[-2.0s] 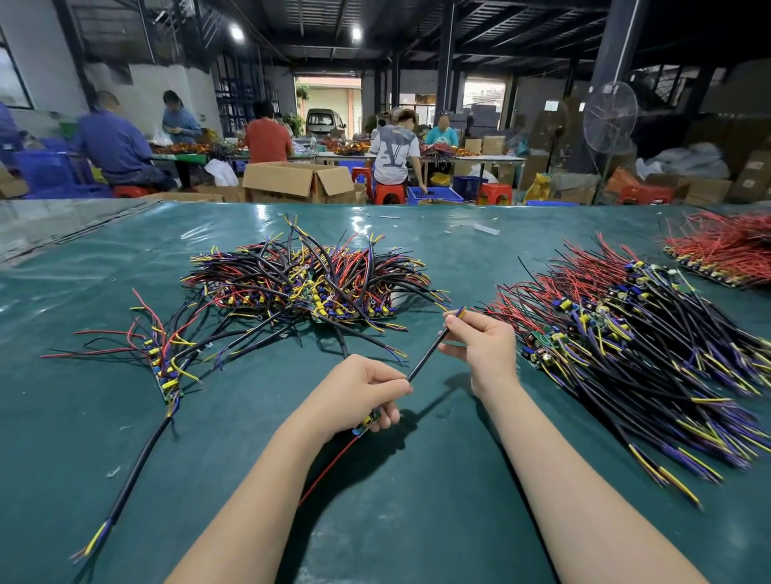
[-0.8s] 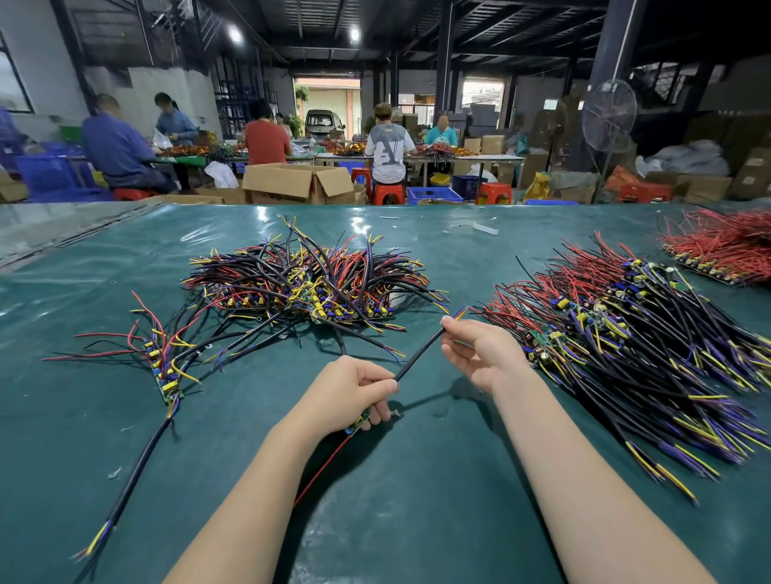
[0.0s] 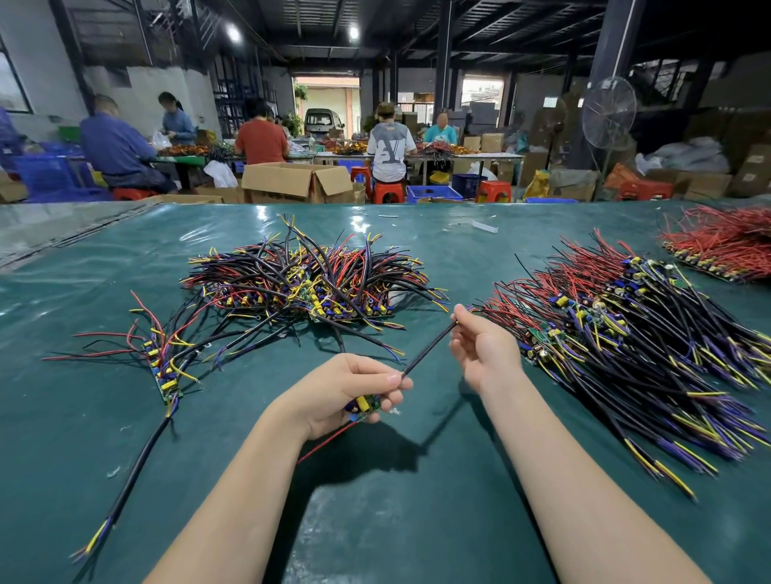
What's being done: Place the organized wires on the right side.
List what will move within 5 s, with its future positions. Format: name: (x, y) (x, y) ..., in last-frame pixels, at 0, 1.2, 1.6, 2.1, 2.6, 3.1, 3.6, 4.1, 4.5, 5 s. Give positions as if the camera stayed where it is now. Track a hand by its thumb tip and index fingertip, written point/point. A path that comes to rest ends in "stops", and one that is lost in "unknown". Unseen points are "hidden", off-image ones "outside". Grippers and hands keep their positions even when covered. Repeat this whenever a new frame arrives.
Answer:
black and red wire harness with small circuit board: (365, 402) (348, 394) (349, 391) (354, 383) (369, 398) (363, 386) (368, 387) (356, 383) (364, 394) (370, 402)
left hand: (404, 382)/(414, 394) (374, 380)/(377, 396) (378, 394)/(375, 394) (372, 361)/(386, 376) (385, 378)/(390, 400) (383, 361)/(386, 385) (389, 361)/(390, 387) (376, 362)/(380, 384) (388, 374)/(390, 397) (395, 383)/(397, 403)
right hand: (448, 307)/(453, 316) (464, 301)/(464, 315) (461, 299)/(461, 315) (373, 345)/(378, 350) (389, 326)/(389, 345) (449, 295)/(438, 304) (461, 294)/(467, 302) (461, 303)/(465, 306) (447, 303)/(450, 306) (469, 300)/(466, 307)

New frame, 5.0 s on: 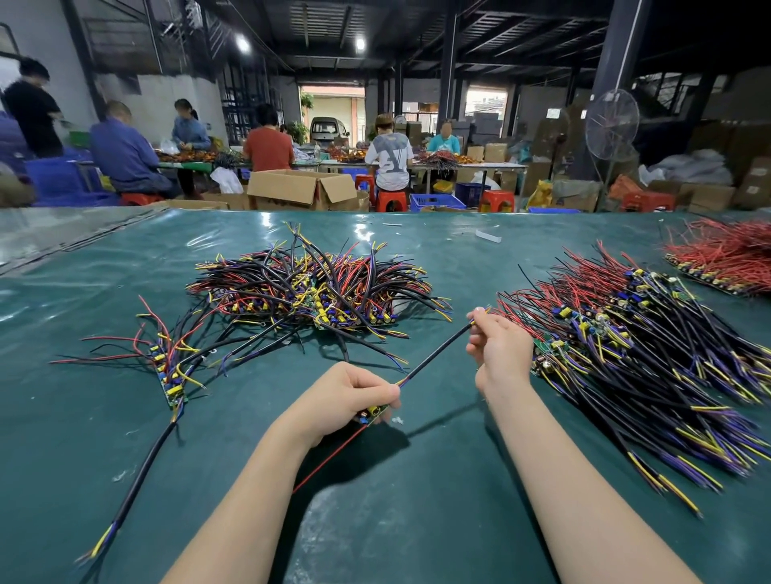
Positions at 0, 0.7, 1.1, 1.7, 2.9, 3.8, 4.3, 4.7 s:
black and red wire harness with small circuit board: (373, 411) (376, 410) (387, 400) (368, 395) (383, 402) (377, 389) (375, 399) (378, 416)
left hand: (398, 392)/(401, 413) (400, 392)/(401, 414) (403, 381)/(414, 397) (395, 358)/(402, 373) (399, 393)/(406, 396) (393, 373)/(403, 375) (391, 383)/(398, 389) (397, 405)/(402, 416)
right hand: (473, 310)/(469, 317) (487, 313)/(490, 320) (497, 313)/(496, 319) (427, 309)/(425, 314) (475, 305)/(490, 305) (393, 339)/(390, 341) (448, 298)/(440, 312) (479, 300)/(478, 314)

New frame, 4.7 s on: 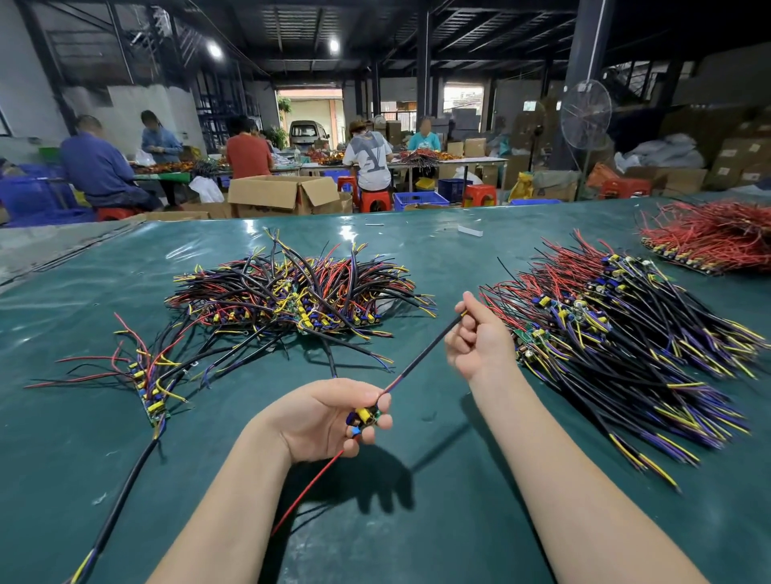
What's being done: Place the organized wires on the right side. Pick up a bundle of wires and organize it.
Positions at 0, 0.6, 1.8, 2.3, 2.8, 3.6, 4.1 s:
black and red wire harness with small circuit board: (364, 417) (348, 402) (362, 395) (558, 341) hidden hidden hidden
small bundle of wire harnesses: (147, 385) (147, 385) (147, 385) (147, 385) (147, 385) (174, 374) (266, 315)
left hand: (382, 405)/(386, 415) (356, 392)/(372, 403) (305, 347)/(328, 345) (307, 351)/(330, 347) (272, 358)/(264, 340) (169, 367)/(163, 368) (267, 297)/(267, 268)
right hand: (459, 295)/(459, 308) (363, 345)/(341, 341) (346, 389)/(343, 382) (536, 316)/(538, 311) (449, 322)/(448, 320) (387, 362)/(379, 367) (387, 316)/(377, 328)

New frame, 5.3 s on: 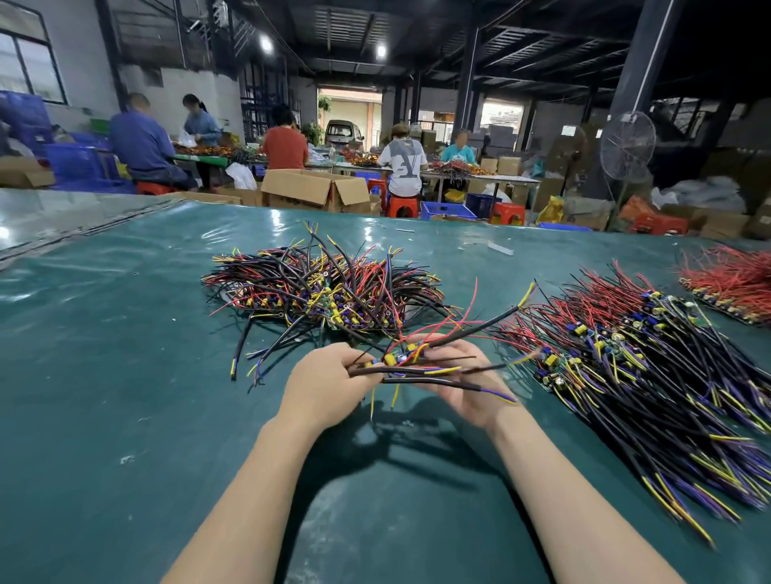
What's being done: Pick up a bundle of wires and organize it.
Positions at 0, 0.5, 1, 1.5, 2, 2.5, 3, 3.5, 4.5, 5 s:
small bundle of wire harnesses: (392, 366) (385, 370) (256, 353) (264, 368) stops
black and red wire harness with small circuit board: (413, 353) (415, 358) (435, 354) (410, 363) (411, 375) (410, 376) (407, 375) (416, 368) (394, 383) (396, 388)
left hand: (382, 364)/(375, 378) (404, 355)/(398, 385) (253, 318)/(198, 301) (406, 350)/(398, 365) (416, 350)/(414, 364) (418, 388)/(414, 375) (405, 404)/(416, 368) (403, 400)/(424, 362) (402, 366)/(410, 372) (402, 370)/(418, 369)
right hand: (416, 358)/(405, 345) (413, 364)/(410, 352) (425, 359)/(435, 345) (407, 359)/(396, 348) (402, 359)/(399, 355) (396, 362)/(402, 361) (405, 354)/(404, 346) (414, 352)/(417, 348) (400, 352)/(401, 364) (399, 360)/(402, 355)

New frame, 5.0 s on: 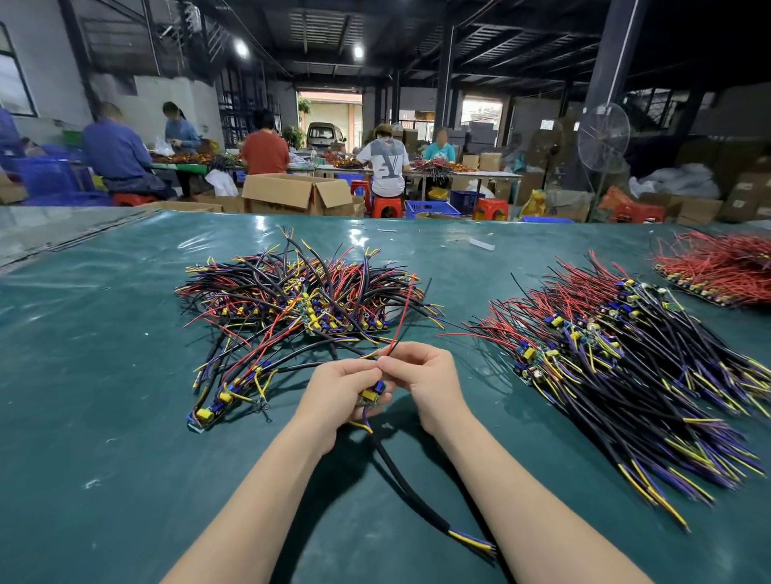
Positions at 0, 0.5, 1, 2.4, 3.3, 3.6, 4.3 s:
black and red wire harness with small circuit board: (373, 393) (380, 409) (368, 405) (383, 428) (383, 434) (379, 433) (367, 409)
left hand: (379, 374)/(394, 372) (391, 392)/(401, 382) (384, 375)/(395, 382) (400, 413)/(410, 397) (400, 420)/(419, 412) (393, 418)/(410, 415) (376, 392)/(381, 390)
right hand: (375, 364)/(377, 358) (385, 369)/(391, 360) (383, 358)/(384, 361) (408, 352)/(415, 344) (436, 334)/(442, 331) (465, 328)/(464, 330) (376, 372)/(377, 374)

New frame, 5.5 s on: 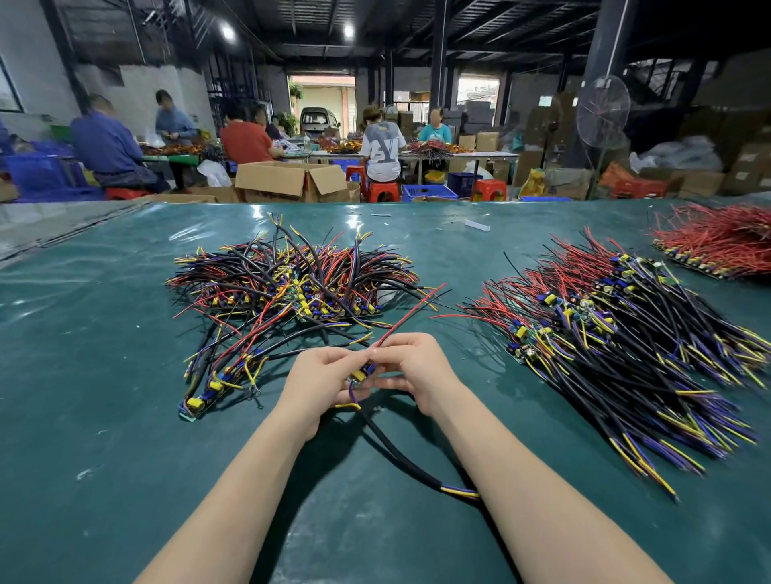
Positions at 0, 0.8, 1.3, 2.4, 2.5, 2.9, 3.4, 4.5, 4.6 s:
black and red wire harness with small circuit board: (363, 372) (359, 368) (359, 374) (372, 392) (371, 390) (378, 396) (350, 363) (327, 333) (324, 334)
left hand: (368, 352)/(375, 361) (362, 353)/(373, 359) (367, 349)/(383, 357) (384, 371)/(400, 376) (384, 369)/(400, 375) (395, 374)/(410, 381) (355, 338)/(360, 338) (323, 311)/(320, 329) (320, 310)/(318, 332)
right hand: (364, 357)/(366, 356) (373, 346)/(371, 343) (369, 335)/(364, 340) (434, 322)/(442, 320) (441, 315)/(443, 317) (448, 319)/(453, 326) (358, 355)/(368, 364) (356, 352)/(353, 360) (354, 346)/(351, 358)

